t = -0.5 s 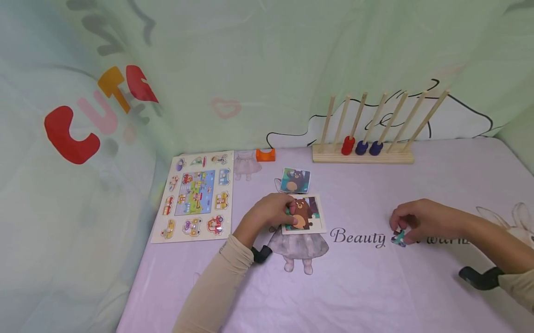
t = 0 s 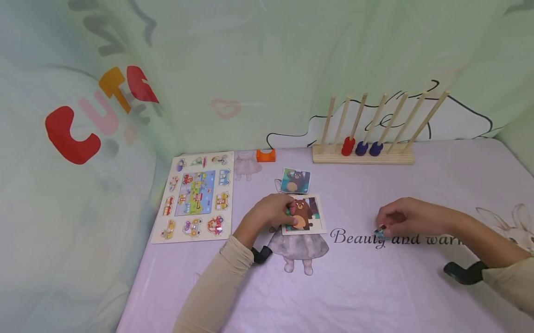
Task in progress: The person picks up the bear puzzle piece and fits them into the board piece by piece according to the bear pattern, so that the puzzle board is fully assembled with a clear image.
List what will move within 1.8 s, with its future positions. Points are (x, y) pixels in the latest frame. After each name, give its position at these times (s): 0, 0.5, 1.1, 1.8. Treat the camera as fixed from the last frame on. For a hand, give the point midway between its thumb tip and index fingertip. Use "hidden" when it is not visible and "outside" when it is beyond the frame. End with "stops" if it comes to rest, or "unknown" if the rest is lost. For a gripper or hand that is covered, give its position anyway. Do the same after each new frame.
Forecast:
small teal jigsaw piece: (380, 236) (336, 218) (316, 220) hidden
right hand: (392, 231) (344, 212) (329, 214) unknown

